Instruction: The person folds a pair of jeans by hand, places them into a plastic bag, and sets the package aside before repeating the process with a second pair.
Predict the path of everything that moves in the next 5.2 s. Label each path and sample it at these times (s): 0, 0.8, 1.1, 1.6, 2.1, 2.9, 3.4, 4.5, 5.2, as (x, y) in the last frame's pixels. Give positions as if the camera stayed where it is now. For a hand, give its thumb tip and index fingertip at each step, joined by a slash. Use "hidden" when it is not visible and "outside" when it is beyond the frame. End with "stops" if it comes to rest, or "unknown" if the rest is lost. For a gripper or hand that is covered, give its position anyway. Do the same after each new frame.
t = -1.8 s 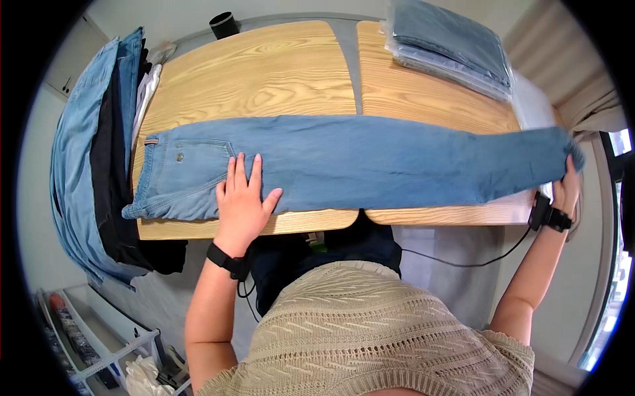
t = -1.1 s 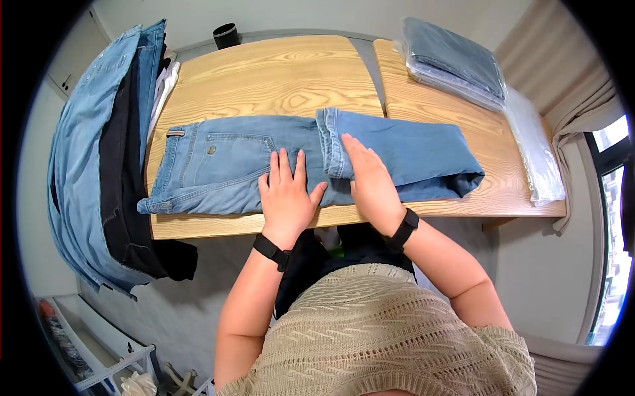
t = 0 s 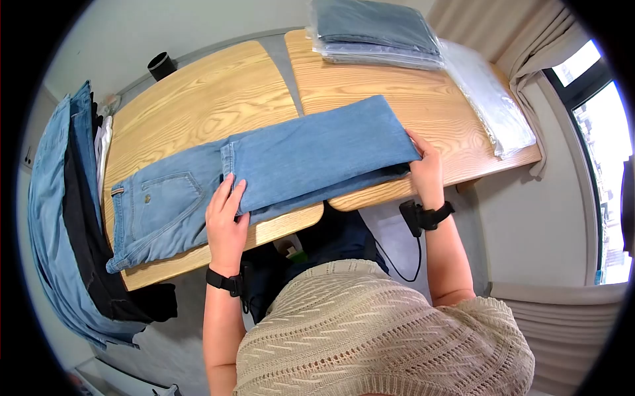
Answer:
light blue jeans: (273, 170) (276, 173) (256, 178) (255, 179) (267, 170) (219, 191) (218, 198) (203, 209) (213, 196)
left hand: (242, 210)/(242, 180) (239, 206)/(248, 175) (246, 209)/(252, 181) (251, 208)/(258, 173) (251, 206)/(257, 173) (124, 263)/(106, 246) (119, 258)/(123, 257) (121, 262)/(136, 254) (94, 229)/(103, 220)
right hand: (410, 155)/(406, 127) (417, 171)/(403, 144) (421, 175)/(406, 143) (423, 175)/(416, 146) (389, 169)/(393, 146) (274, 207)/(254, 180) (289, 202)/(263, 182) (161, 260)/(136, 248) (254, 228)/(239, 200)

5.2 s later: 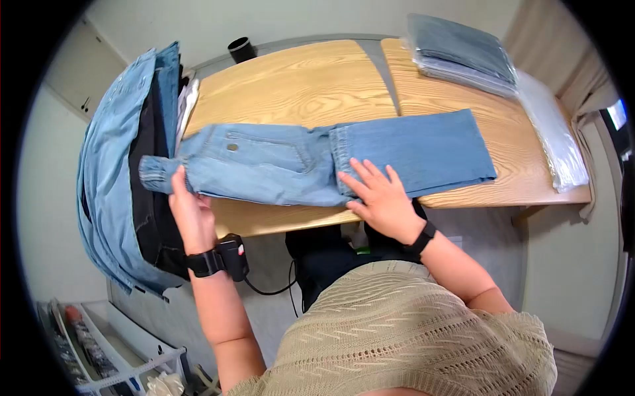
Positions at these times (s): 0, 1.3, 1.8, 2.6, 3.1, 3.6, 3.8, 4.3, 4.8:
light blue jeans: (322, 163) (418, 146) (414, 148) (432, 143) (423, 151) (422, 152) (423, 153) stops
left hand: (180, 165)/(191, 160) (374, 191)/(381, 164) (367, 195)/(376, 160) (361, 175)/(358, 138) (355, 179)/(346, 143) (349, 177)/(345, 146) (350, 177)/(344, 146) (340, 185)/(337, 149) (340, 184)/(337, 149)
right hand: (351, 202)/(343, 173) (479, 146)/(482, 145) (466, 127)/(462, 135) (502, 132)/(494, 131) (483, 128)/(478, 116) (472, 127)/(470, 121) (474, 127)/(473, 123) (496, 181)/(487, 154) (492, 184)/(493, 158)

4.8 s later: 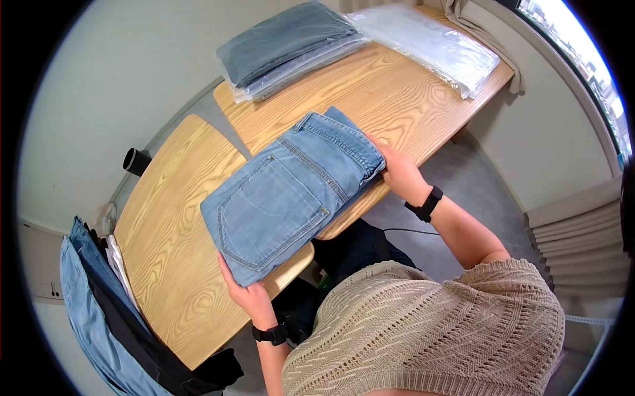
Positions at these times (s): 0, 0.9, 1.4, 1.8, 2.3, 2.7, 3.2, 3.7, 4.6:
right hand: (383, 163)/(366, 139) (381, 156)/(363, 137) (379, 140)/(361, 121) (338, 117)/(331, 113) (338, 108)/(339, 109) (339, 113)/(345, 112) (354, 108)/(344, 92) (383, 157)/(368, 124) (339, 164)/(355, 148)

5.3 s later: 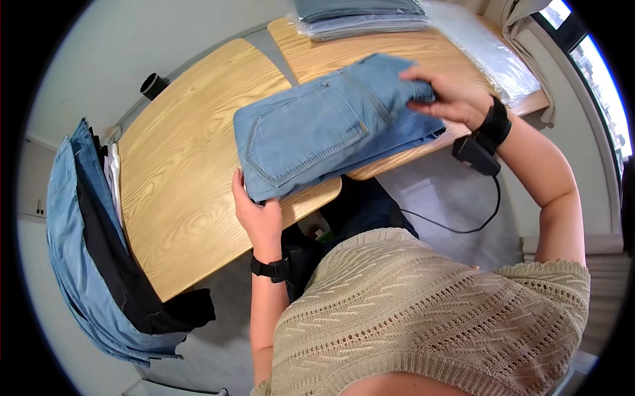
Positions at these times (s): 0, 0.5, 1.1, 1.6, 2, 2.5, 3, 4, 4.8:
light blue jeans: (332, 129) (310, 117) (350, 122) (344, 123) (338, 121) (335, 116) stops
clear plastic bag: hidden hidden hidden hidden hidden hidden (480, 45) (433, 59) (328, 161)
left hand: (267, 188)/(239, 168) (334, 184)/(313, 158) (332, 189)/(313, 169) (325, 194)/(309, 177) (313, 156)/(316, 126) (320, 174)/(319, 142) (317, 177)/(311, 144) (315, 172)/(310, 141) (284, 209)/(284, 165)
right hand: (400, 67)/(398, 71) outside (439, 93)/(433, 94) (434, 102)/(425, 99) (414, 116)/(408, 96) (405, 109)/(400, 89) (490, 69)/(494, 68) (416, 6)/(409, 19) (332, 232)/(312, 222)

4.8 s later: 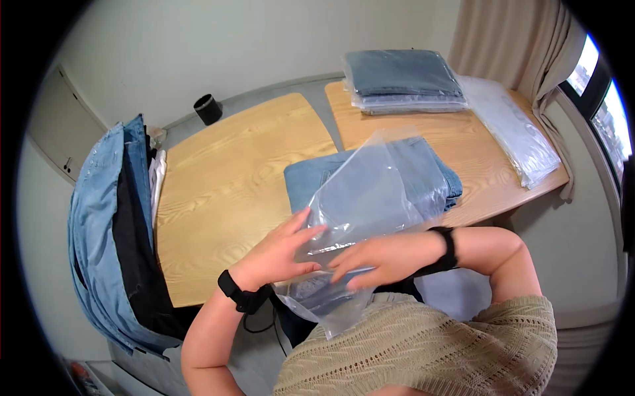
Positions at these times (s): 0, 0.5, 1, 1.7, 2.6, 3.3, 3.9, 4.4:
light blue jeans: (372, 183) (372, 183) (371, 189) (369, 193) (447, 179) (332, 210) (281, 242) (280, 243)
clear plastic bag: (359, 228) (340, 221) (258, 192) (240, 183) stops
left hand: (316, 262)/(324, 226) (260, 169)/(276, 171) (183, 187)/(192, 181) (191, 276)/(180, 257) (390, 201)/(372, 184) (259, 251)/(247, 236) (215, 296)/(220, 292) (207, 302)/(215, 284)
right hand: (354, 287)/(339, 277) (459, 190)/(459, 184) (443, 182)/(448, 177) (436, 175)/(429, 180) (507, 200)/(503, 201) (432, 195)/(419, 183) (344, 206)/(351, 179) (292, 271)/(277, 255)

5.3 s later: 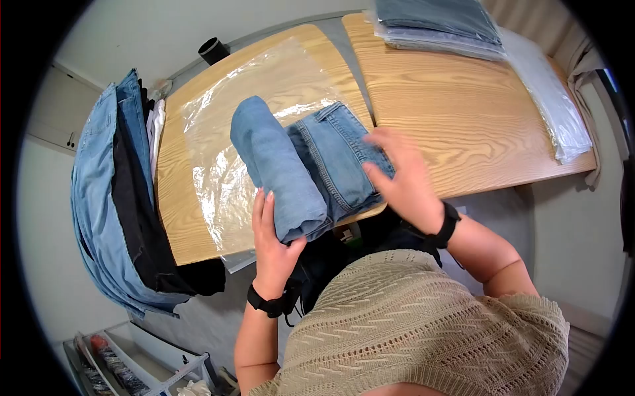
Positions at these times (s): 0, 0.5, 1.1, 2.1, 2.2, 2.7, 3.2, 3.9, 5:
light blue jeans: (306, 168) (304, 165) (313, 154) (343, 137) (376, 118) (480, 98) (476, 111) (336, 205) (275, 128)
clear plastic bag: (243, 124) (243, 124) (243, 124) (243, 124) (253, 159) (271, 153) (281, 141) (261, 115) (246, 139)
left hand: (297, 233)/(270, 191) (302, 232)/(289, 188) (310, 219)/(338, 189) (302, 227)/(289, 193) (259, 245)/(249, 219) (244, 246)/(244, 243) (261, 237)/(273, 218) (236, 209)/(228, 135) (284, 231)/(305, 175)
right hand: (368, 162)/(371, 136) (353, 161)/(355, 109) (338, 188)/(346, 155) (383, 150)/(377, 144) (426, 143)/(416, 131) (530, 149)/(514, 133) (531, 165)/(516, 146) (378, 211)/(379, 189) (273, 115)/(300, 103)

